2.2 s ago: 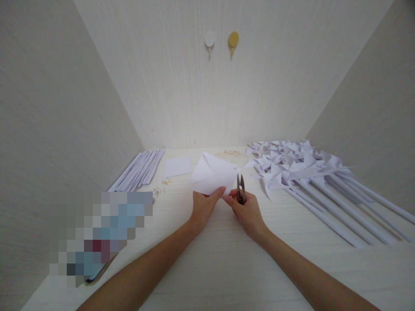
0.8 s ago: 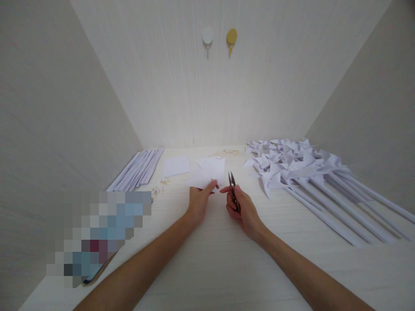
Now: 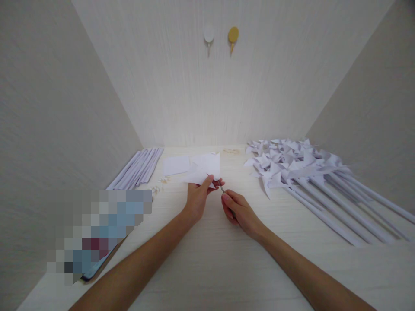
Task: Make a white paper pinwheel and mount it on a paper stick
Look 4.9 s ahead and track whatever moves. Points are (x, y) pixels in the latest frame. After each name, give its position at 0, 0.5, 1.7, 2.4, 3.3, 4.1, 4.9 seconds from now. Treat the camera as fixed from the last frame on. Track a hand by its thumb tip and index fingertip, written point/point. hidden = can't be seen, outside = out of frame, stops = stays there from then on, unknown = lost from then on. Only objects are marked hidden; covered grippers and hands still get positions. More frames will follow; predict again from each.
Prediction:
white paper square with diagonal slits: (203, 168) (204, 169) (217, 172) (224, 180) (210, 176) stops
small metal thread snips: (225, 195) (225, 194) (241, 189) (256, 184) (235, 192) (239, 190) (239, 189)
left hand: (216, 175)/(216, 177) (216, 176)/(216, 178) (218, 179)/(216, 175) (228, 190)/(226, 180) (221, 183)/(216, 188) (222, 183)/(218, 190) (224, 185)/(220, 191)
right hand: (221, 193)/(228, 206) (221, 193)/(229, 206) (221, 194)/(235, 202) (239, 181)/(245, 190) (221, 197)/(225, 199) (220, 196)/(225, 197) (221, 194)/(228, 198)

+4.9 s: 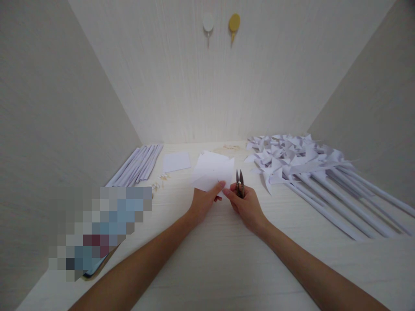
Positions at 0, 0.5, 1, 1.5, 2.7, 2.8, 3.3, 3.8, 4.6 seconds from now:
white paper square with diagonal slits: (214, 173) (197, 167) (198, 166) (199, 168) (199, 167) (198, 167) (213, 170) (211, 170) (217, 181)
small metal thread snips: (241, 186) (229, 192) (224, 191) (224, 189) (224, 188) (223, 190) (238, 187) (244, 184) (242, 185)
left hand: (224, 181)/(221, 188) (212, 169)/(211, 173) (211, 168)/(213, 172) (215, 171)/(216, 175) (215, 171)/(216, 174) (214, 170)/(214, 174) (225, 180)/(221, 187) (211, 171)/(208, 173) (197, 163)/(212, 174)
right hand: (222, 190)/(229, 194) (229, 185)/(219, 195) (222, 190)/(219, 198) (223, 189)/(221, 200) (223, 189)/(222, 200) (223, 190)/(221, 200) (221, 192)/(226, 195) (227, 188)/(232, 189) (226, 188)/(232, 191)

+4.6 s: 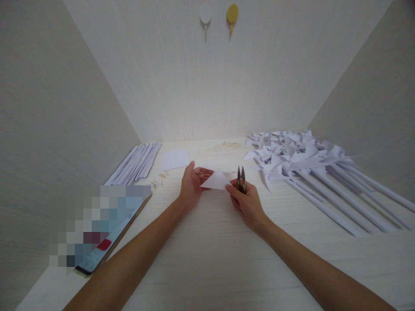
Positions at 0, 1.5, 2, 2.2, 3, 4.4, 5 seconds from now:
white paper square with diagonal slits: (216, 178) (219, 170) (220, 171) (220, 170) (208, 168) (212, 169) (212, 171)
left hand: (195, 160)/(210, 171) (228, 184)/(224, 179) (220, 175)/(223, 177) (230, 183)/(227, 182) (222, 177)/(218, 180) (224, 180)/(221, 185) (224, 181)/(221, 189)
right hand: (225, 185)/(231, 188) (230, 180)/(242, 188) (229, 181)/(240, 191) (229, 181)/(240, 190) (225, 185)/(227, 186) (224, 184)/(229, 187) (227, 182)/(232, 189)

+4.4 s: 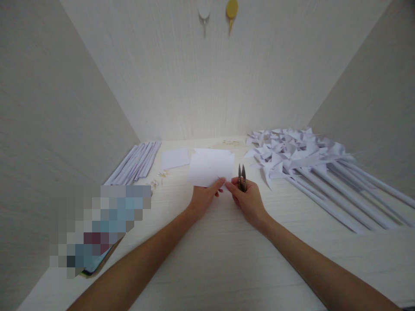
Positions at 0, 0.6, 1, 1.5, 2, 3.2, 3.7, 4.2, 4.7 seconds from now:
white paper square with diagonal slits: (212, 168) (213, 169) (197, 157) (207, 156) (209, 156) (232, 197) (227, 226) (230, 223) (203, 166)
small metal thread snips: (243, 180) (244, 179) (233, 184) (230, 181) (231, 182) (237, 165) (181, 154) (175, 156) (177, 157)
left hand: (224, 179)/(222, 184) (225, 180)/(222, 187) (213, 162)/(211, 161) (221, 163)/(223, 166) (223, 165)/(224, 168) (224, 214)/(232, 214) (197, 243)/(221, 239) (203, 237)/(223, 233) (207, 178)/(210, 183)
right hand: (224, 183)/(230, 186) (228, 181)/(233, 188) (233, 176)/(223, 187) (227, 182)/(226, 192) (228, 180)/(227, 192) (235, 170)/(237, 170) (181, 157)/(182, 154) (175, 161)/(177, 158) (205, 158)/(205, 160)

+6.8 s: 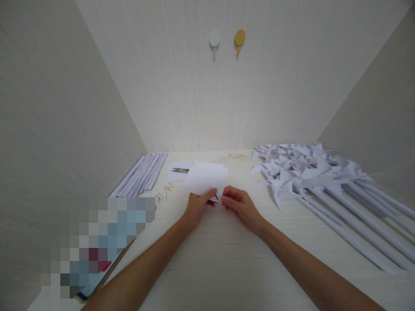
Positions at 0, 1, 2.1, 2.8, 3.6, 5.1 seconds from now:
white paper square with diagonal slits: (207, 179) (216, 181) (219, 177) (219, 180) (219, 180) (215, 181)
right hand: (219, 199)/(223, 201) (217, 202)/(217, 200) (236, 183)/(239, 189) (214, 203)/(215, 205) stops

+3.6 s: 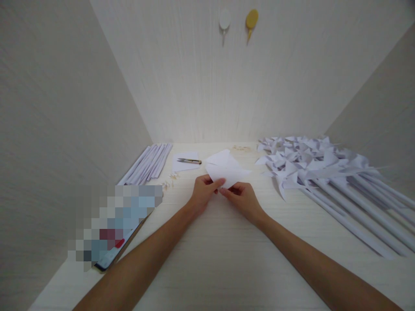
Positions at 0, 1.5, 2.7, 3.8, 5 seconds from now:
white paper square with diagonal slits: (226, 169) (222, 170) (225, 169) (234, 169) (218, 167)
right hand: (219, 190)/(220, 194) (220, 193)/(220, 195) (222, 192)/(224, 191) (221, 189)/(222, 179) (231, 178)/(236, 185)

